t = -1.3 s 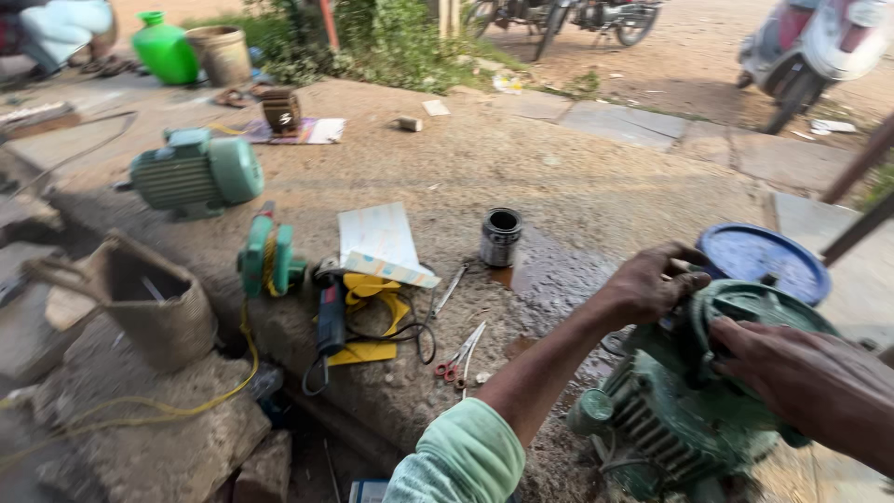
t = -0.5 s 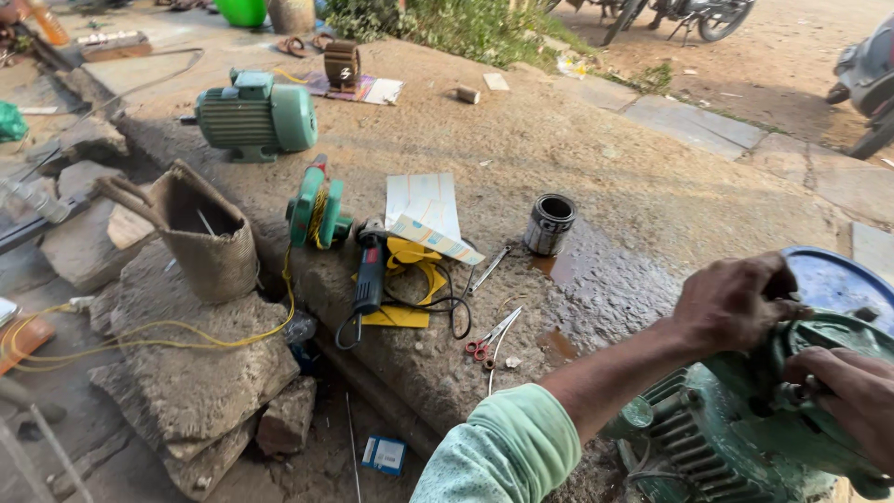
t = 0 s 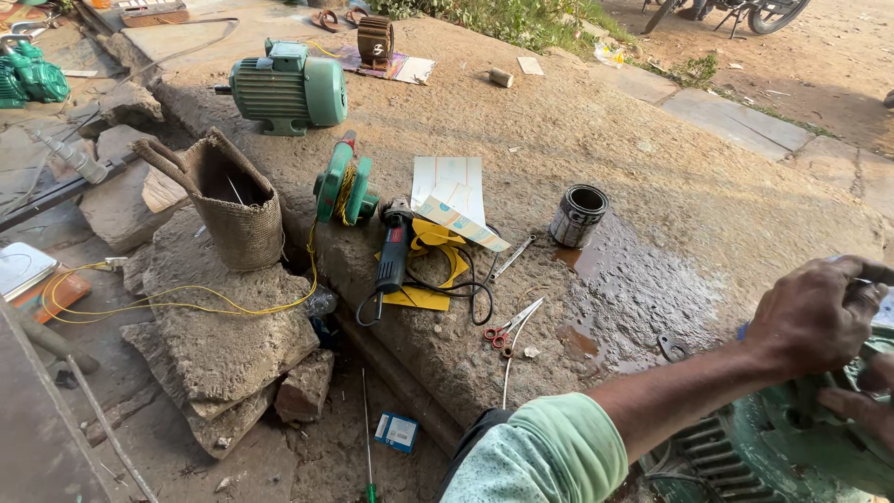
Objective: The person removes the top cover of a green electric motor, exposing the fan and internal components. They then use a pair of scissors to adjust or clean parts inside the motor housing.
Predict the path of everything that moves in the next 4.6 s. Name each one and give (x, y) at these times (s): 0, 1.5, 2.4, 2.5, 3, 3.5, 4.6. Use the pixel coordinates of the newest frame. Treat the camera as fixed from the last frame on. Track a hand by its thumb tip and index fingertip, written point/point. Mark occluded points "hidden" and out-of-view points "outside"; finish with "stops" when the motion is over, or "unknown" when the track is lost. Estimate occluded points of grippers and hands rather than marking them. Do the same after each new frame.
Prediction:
left hand: (873, 302)/(886, 277) (872, 288)/(869, 271) (877, 307)/(862, 296) outside/(886, 302) (872, 310)/(869, 300) (884, 304)/(833, 279) (888, 318)/(858, 298)
right hand: (806, 376)/(837, 369) (804, 410)/(822, 401) outside outside outside outside outside

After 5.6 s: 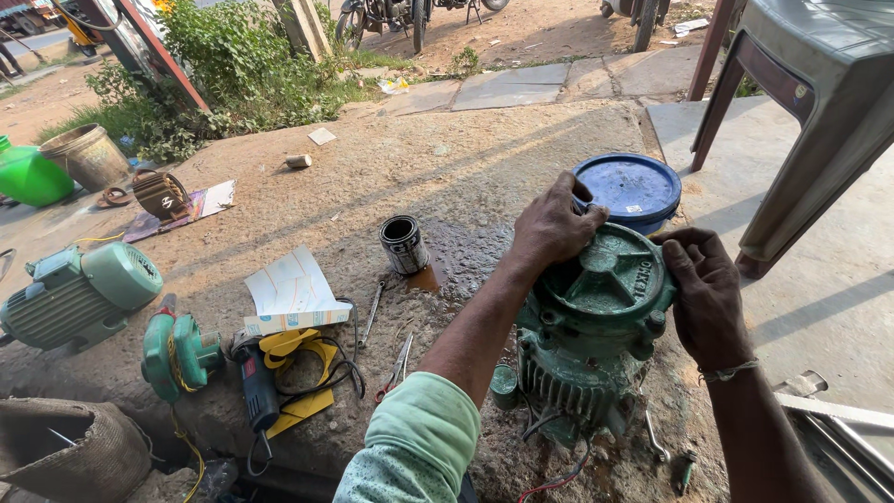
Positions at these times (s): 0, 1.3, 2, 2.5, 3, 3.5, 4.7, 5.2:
left hand: (604, 212)/(584, 198) (619, 206)/(606, 197) (621, 206)/(606, 188) (621, 208)/(595, 199) (616, 210)/(594, 188) (616, 195)/(597, 203) (602, 214)/(596, 187) (601, 216)/(601, 199)
right hand: (683, 245)/(668, 237) (701, 240)/(680, 245) (713, 241)/(679, 239) (703, 240)/(677, 243) (694, 243)/(686, 241) (713, 236)/(680, 228) (640, 297)/(640, 291) (634, 327)/(648, 311)

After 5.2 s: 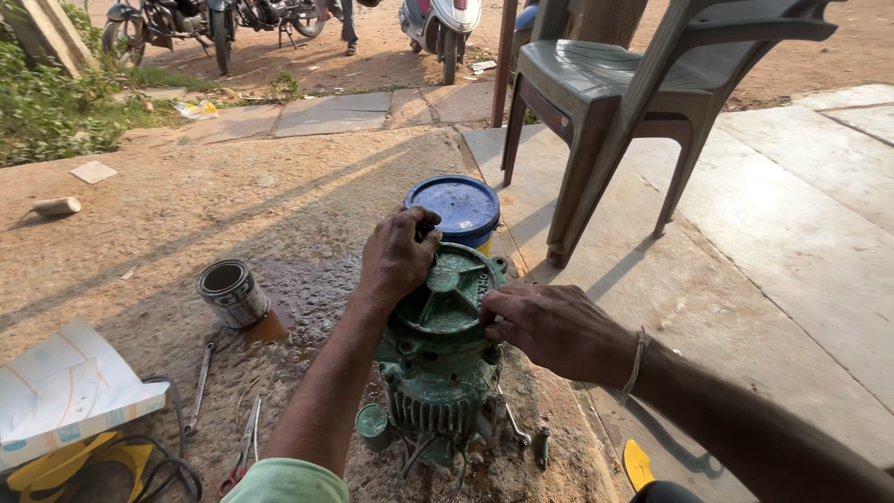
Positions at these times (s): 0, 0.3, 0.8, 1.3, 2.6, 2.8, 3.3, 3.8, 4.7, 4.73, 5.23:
left hand: (439, 236)/(436, 220) (440, 235)/(437, 220) (439, 237)/(436, 220) (435, 238)/(432, 222) (440, 238)/(435, 223) (436, 238)/(432, 223) (424, 236)/(418, 221) (424, 232)/(417, 220) (431, 234)/(429, 220) stops
right hand: (484, 336)/(492, 318) (486, 331)/(518, 319) (490, 337)/(514, 316) (482, 326)/(490, 302) (496, 337)/(528, 318) (487, 325)/(489, 301) (467, 336)/(488, 315) (471, 303)/(465, 301) (484, 334)/(504, 318) (489, 329)/(499, 314) (488, 315)/(510, 301)

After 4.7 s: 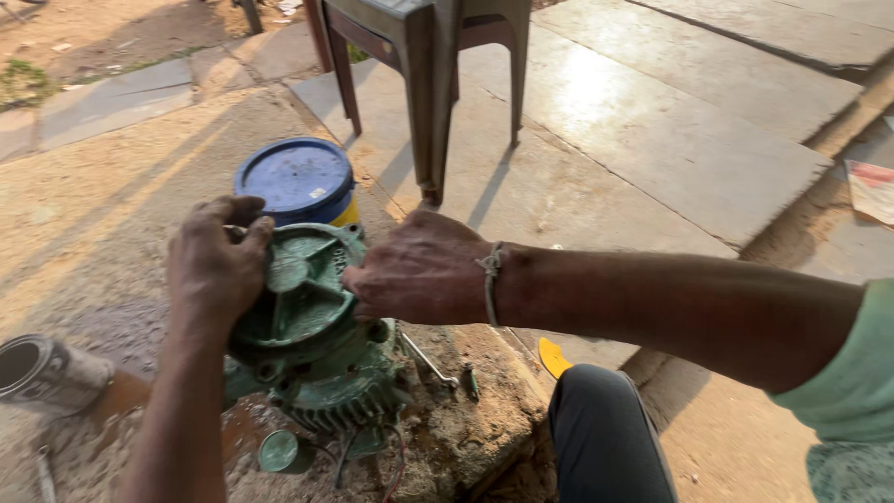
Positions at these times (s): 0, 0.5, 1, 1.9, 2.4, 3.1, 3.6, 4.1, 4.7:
round green motor cover: (289, 285) (289, 285) (289, 285) (289, 285) (292, 284) (244, 202) (247, 184) (381, 159) (495, 309)
green cover bolt: hidden hidden (455, 321) (436, 353) stops
thin brown gasket strip: hidden hidden hidden hidden hidden (198, 252) (214, 213) (304, 190) (399, 269)
right hand: (370, 304)/(376, 284) (357, 293)/(378, 268) (448, 314)/(444, 312) (427, 347)/(425, 327) (380, 342)/(367, 290) (287, 167)/(291, 157) (302, 125)/(314, 126) (428, 96)/(430, 116) (514, 262)/(516, 270)

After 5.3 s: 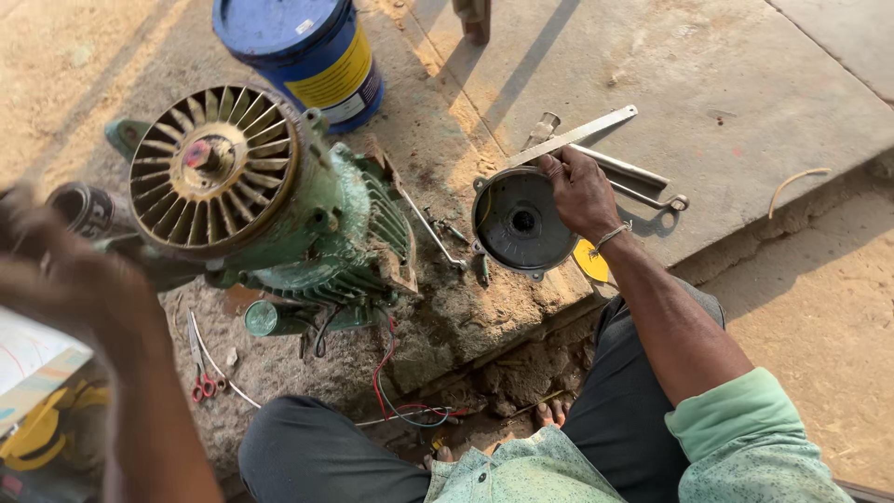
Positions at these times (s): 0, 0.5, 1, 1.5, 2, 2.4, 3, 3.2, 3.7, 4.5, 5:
round green motor cover: (524, 221) (516, 259) (519, 266) (534, 249) (531, 252) (508, 256) stops
thin brown gasket strip: (485, 207) (480, 231) (482, 212) (470, 394) (460, 393) (453, 400) (460, 400) (454, 399) (457, 384) (438, 369) (453, 368)
small pale stick: hidden hidden hidden (446, 331) (435, 348) (438, 354) (437, 358) (435, 363) (445, 364) hidden hidden
left hand: (33, 219)/(33, 213) (481, 253)/(461, 226) (473, 228)/(465, 221) (444, 339)/(451, 337) (443, 368)/(437, 348) (448, 375)/(434, 354) (449, 380)/(435, 354) (446, 379)/(425, 345) (455, 375)/(446, 349) (454, 370)/(447, 353) (456, 371)/(454, 361)
right hand: (541, 158)/(546, 169) (547, 187)/(537, 207) (536, 197)/(533, 217) (557, 187)/(558, 200) (554, 193)/(556, 202) (522, 197)/(531, 202) (548, 227)/(552, 222) (550, 228)/(555, 226) (538, 233)/(553, 218) (531, 231)/(534, 229) (470, 369)/(461, 355)

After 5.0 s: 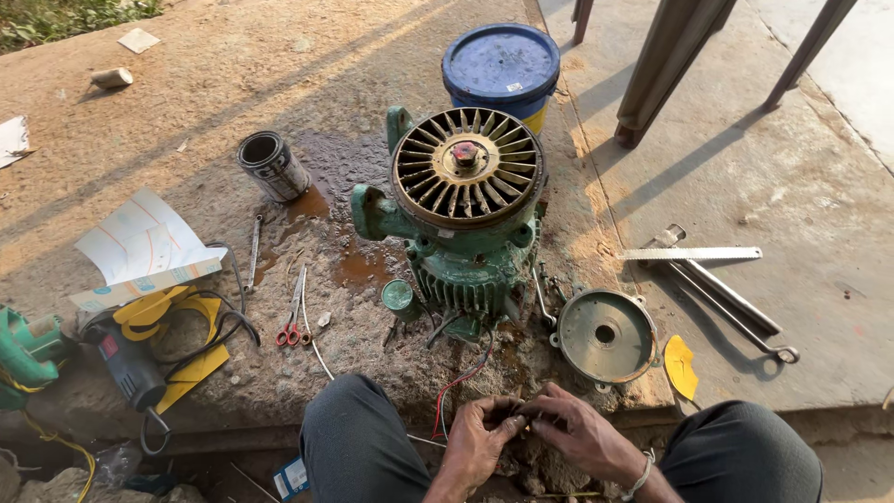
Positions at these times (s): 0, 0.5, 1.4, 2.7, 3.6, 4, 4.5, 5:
thin brown gasket strip: (517, 416) (533, 444) hidden hidden hidden hidden hidden hidden
left hand: (521, 420)/(520, 411) (523, 468)/(519, 428) (370, 209)/(411, 170) (357, 198)/(377, 148) (399, 227)/(417, 201) (387, 227)/(407, 176) (421, 248)/(446, 184) (439, 251)/(459, 181)
right hand: (533, 424)/(526, 408) (545, 402)/(543, 394) (541, 404)/(541, 392) (516, 427)/(519, 408) stops

